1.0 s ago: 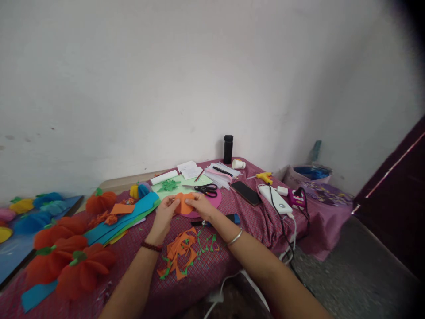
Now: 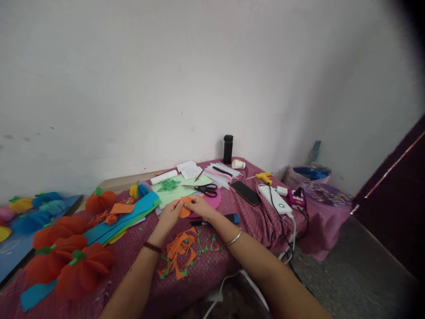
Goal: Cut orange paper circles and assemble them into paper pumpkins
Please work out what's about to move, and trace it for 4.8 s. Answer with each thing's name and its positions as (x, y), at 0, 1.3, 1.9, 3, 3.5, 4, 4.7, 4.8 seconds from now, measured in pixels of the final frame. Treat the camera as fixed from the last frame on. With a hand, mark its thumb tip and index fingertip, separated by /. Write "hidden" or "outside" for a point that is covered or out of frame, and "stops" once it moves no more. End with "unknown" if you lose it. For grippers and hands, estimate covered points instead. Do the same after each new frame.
folded orange paper cutout: (185, 206) (182, 204) (185, 203) (188, 199) (188, 197) (187, 201) (186, 209) (186, 209)
left hand: (186, 202)/(188, 204) (182, 199)/(182, 201) (184, 200)/(184, 206) (184, 201)/(181, 210) (186, 202)/(184, 212) (185, 201)/(183, 211) (187, 201)/(187, 209) (187, 200)/(187, 209)

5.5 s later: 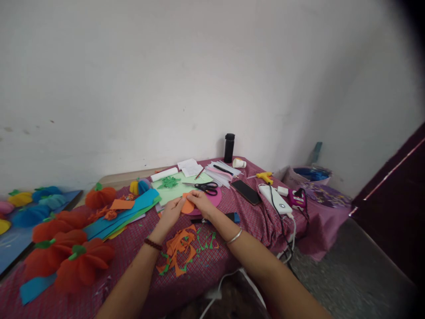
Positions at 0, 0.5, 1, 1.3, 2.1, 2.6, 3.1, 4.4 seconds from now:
folded orange paper cutout: (188, 205) (185, 206) (181, 205) (180, 205) (183, 199) (182, 200) (186, 199) (169, 196)
left hand: (187, 199)/(187, 207) (184, 196)/(186, 204) (180, 196)/(178, 200) (178, 195)/(177, 198) (184, 198)/(180, 202) (183, 197)/(181, 198) (187, 201)/(186, 202) (178, 196)/(173, 194)
right hand: (184, 196)/(189, 199) (183, 200)/(186, 201) (182, 203)/(186, 204) (181, 204)/(184, 204) (185, 199)/(188, 199) (182, 203)/(186, 203) (189, 200)/(187, 198) (193, 193)/(190, 188)

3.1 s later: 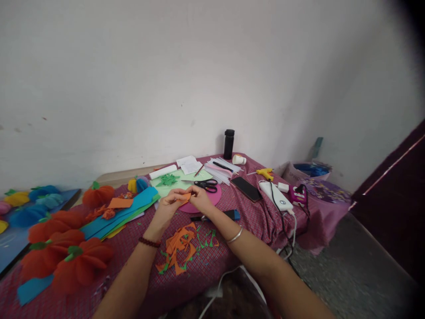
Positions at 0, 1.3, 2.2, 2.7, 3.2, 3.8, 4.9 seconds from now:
folded orange paper cutout: (185, 197) (167, 194) (162, 190) (145, 188) stops
black scissors: (205, 184) (205, 184) (198, 181) (168, 194) (166, 203) stops
left hand: (186, 199)/(185, 200) (176, 194)/(172, 192) (171, 192)/(167, 193) (154, 187)/(151, 188) (156, 188)/(152, 189) stops
right hand: (188, 198)/(186, 196) (192, 191)/(189, 186) (206, 185)/(202, 177) (173, 201)/(168, 191) (170, 210)/(166, 200) stops

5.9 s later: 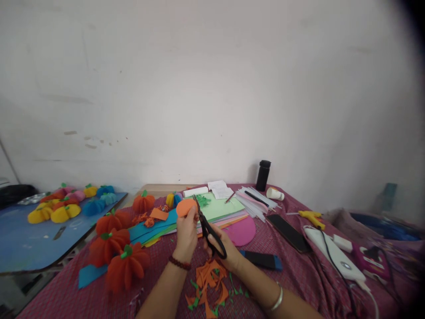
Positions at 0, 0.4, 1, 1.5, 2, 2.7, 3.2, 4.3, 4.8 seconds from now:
folded orange paper cutout: (187, 207) (187, 208) (188, 211) (215, 219) (221, 214) (216, 215) (227, 219) (218, 219) (217, 220)
black scissors: (205, 226) (205, 226) (219, 214) (233, 213) (235, 216) (248, 220) stops
left hand: (195, 206)/(193, 209) (196, 207)/(193, 210) (201, 211)/(196, 210) (220, 227)/(215, 227) (217, 219)/(214, 222) (219, 221)/(219, 217) (221, 219)/(222, 225) (223, 227)/(218, 229) (223, 224)/(220, 228)
right hand: (208, 236)/(201, 225) (209, 235)/(201, 225) (217, 221)/(216, 211) (241, 222)/(237, 215) (242, 219)/(242, 218) (219, 222)/(216, 203) (225, 214)/(224, 216) (219, 222)/(220, 222) (219, 221)/(220, 221)

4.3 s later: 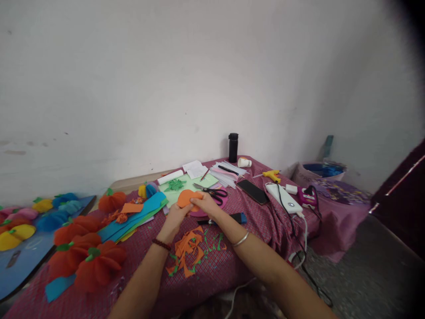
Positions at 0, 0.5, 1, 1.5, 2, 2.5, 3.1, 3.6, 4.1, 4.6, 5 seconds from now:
left hand: (194, 204)/(191, 206) (193, 202)/(192, 205) (189, 199)/(191, 205) (195, 204)/(193, 206) (186, 200)/(184, 195) (188, 201)/(184, 197) (185, 199)/(185, 194) (188, 198)/(188, 197) (191, 202)/(189, 198) (192, 203)/(190, 199) (187, 199)/(186, 198)
right hand: (190, 200)/(192, 200) (190, 200)/(191, 199) (190, 199)/(190, 197) (193, 197)/(191, 196) (194, 193)/(195, 195) (194, 193)/(197, 196) (194, 192)/(194, 195) (197, 193)/(197, 193) (189, 199)/(186, 197) stops

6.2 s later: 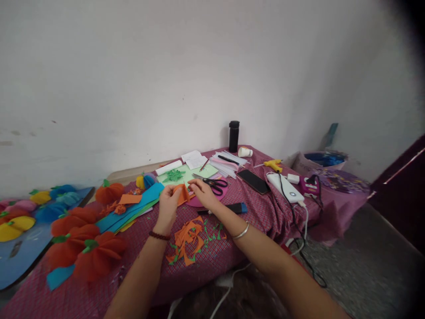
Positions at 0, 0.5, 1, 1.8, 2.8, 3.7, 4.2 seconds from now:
folded orange paper cutout: (181, 193) (183, 192) (186, 191) (183, 194) (180, 199) (173, 214) (173, 214)
orange paper pumpkin: (99, 257) (99, 257) (99, 257) (99, 257) (99, 257) (124, 221) (184, 174)
left hand: (182, 188)/(180, 190) (182, 189)/(179, 188) (182, 188)/(183, 188) (183, 189)/(180, 192) (102, 293)/(108, 277) (113, 234)/(112, 240) (180, 182)/(179, 188)
right hand: (192, 185)/(187, 184) (187, 192)/(187, 193) (190, 185)/(191, 190) (186, 198)/(190, 200) (182, 203)/(185, 205) (179, 198)/(177, 195) (194, 179)/(193, 182)

